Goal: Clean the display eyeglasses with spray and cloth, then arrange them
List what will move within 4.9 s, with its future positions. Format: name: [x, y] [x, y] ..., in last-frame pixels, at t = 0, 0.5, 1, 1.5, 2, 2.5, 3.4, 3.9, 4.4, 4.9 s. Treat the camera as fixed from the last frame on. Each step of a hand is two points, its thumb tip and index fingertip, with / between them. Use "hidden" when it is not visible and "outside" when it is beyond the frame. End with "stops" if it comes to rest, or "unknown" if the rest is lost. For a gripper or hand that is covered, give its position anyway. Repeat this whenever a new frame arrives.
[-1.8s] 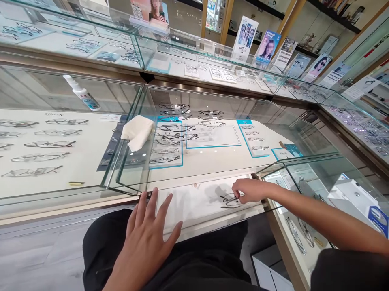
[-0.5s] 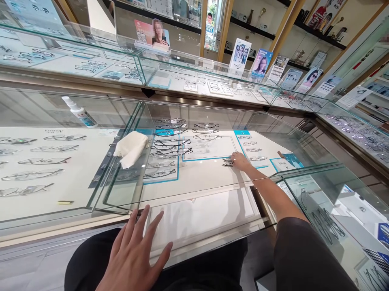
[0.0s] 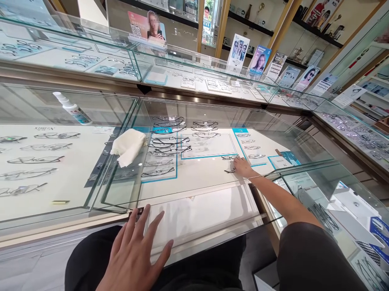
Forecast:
thin metal eyeglasses: [206, 135] [206, 135] [206, 135] [204, 135] [219, 204] [214, 185] [222, 149] stops
thin wire-rimmed eyeglasses: [205, 129] [205, 129] [205, 129] [203, 131] [218, 201] [213, 181] [221, 147] stops

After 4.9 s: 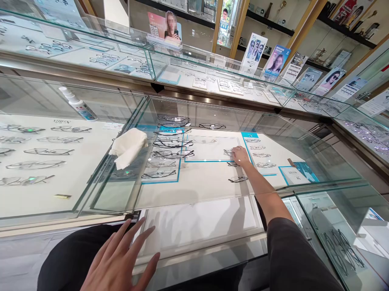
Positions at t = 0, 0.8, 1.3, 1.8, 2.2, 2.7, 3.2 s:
right hand: [234, 154]/[232, 154] [235, 155]/[236, 153] [236, 155]/[235, 156] [234, 153]/[231, 152] [226, 152]/[227, 153] [167, 259]/[187, 253] [214, 126]/[215, 132]

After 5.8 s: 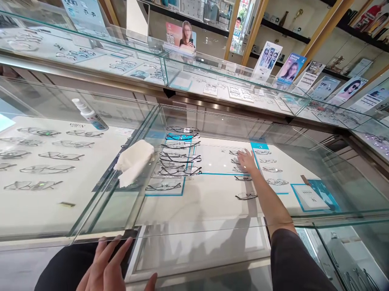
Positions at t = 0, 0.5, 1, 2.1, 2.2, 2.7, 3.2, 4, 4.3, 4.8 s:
black oval eyeglasses: [181, 171] [181, 171] [181, 171] [189, 167] [190, 166] [211, 225] [207, 263] [208, 197] [209, 196] [204, 197]
black slim eyeglasses: [181, 159] [181, 159] [181, 159] [191, 159] [191, 159] [212, 217] [207, 255] [209, 191] [210, 189] [209, 180]
right hand: [238, 156]/[236, 156] [214, 166]/[216, 167] [188, 252]/[178, 262] [277, 196]/[275, 185] stops

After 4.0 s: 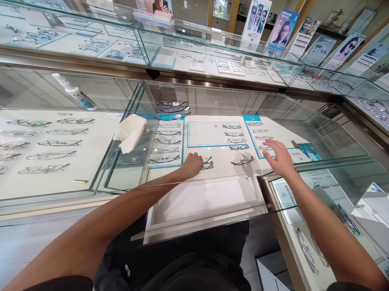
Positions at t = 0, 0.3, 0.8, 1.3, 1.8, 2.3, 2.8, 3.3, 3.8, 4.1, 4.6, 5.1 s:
black slim eyeglasses: [205, 161] [206, 159] [205, 152] stops
left hand: [202, 165]/[200, 169] [207, 164]/[201, 165] [208, 156]/[203, 158] [208, 155]/[203, 156] [205, 152]/[205, 151] [202, 149]/[203, 152] [204, 162]/[203, 164] [203, 165]/[202, 168] [204, 164]/[204, 169] [213, 191]/[213, 185] [177, 115]/[172, 120] [174, 118]/[172, 117]

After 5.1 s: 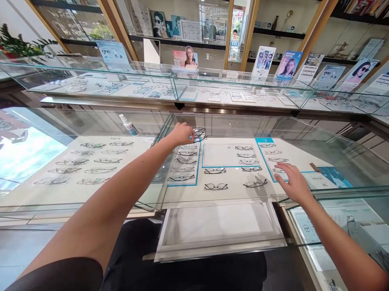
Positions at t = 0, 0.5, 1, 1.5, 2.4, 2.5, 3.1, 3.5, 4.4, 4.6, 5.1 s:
dark metal eyeglasses: [198, 136] [209, 163] [213, 243] [217, 193] [220, 160] stops
dark half-rim eyeglasses: [198, 133] [209, 158] [212, 234] [218, 186] [218, 157] [218, 157] [218, 158] [217, 153] stops
left hand: [194, 141]/[192, 140] [198, 163]/[196, 165] [197, 236]/[200, 241] [210, 191]/[210, 195] [213, 160]/[214, 163] [212, 161]/[214, 165] [214, 162]/[215, 164] [218, 160]/[215, 158] [222, 161]/[219, 160] [223, 164]/[222, 165] [239, 242]/[234, 242]

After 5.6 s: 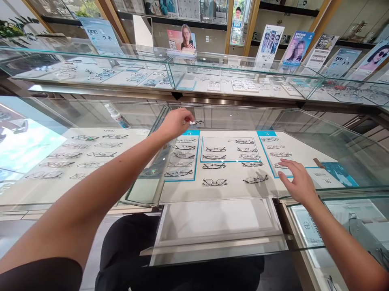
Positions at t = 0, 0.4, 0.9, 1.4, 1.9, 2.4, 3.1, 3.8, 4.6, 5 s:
dark wire eyeglasses: [194, 122] [194, 122] [193, 123] [222, 190] [219, 218] [212, 166] [217, 137] [216, 140] stops
left hand: [189, 123]/[193, 123] [189, 121]/[191, 120] [194, 127]/[190, 126] [202, 215]/[220, 192] [218, 261]/[217, 230] [223, 186]/[217, 166] [222, 143]/[219, 140] [221, 144]/[218, 144] [216, 147]/[215, 149] [214, 146]/[214, 150]

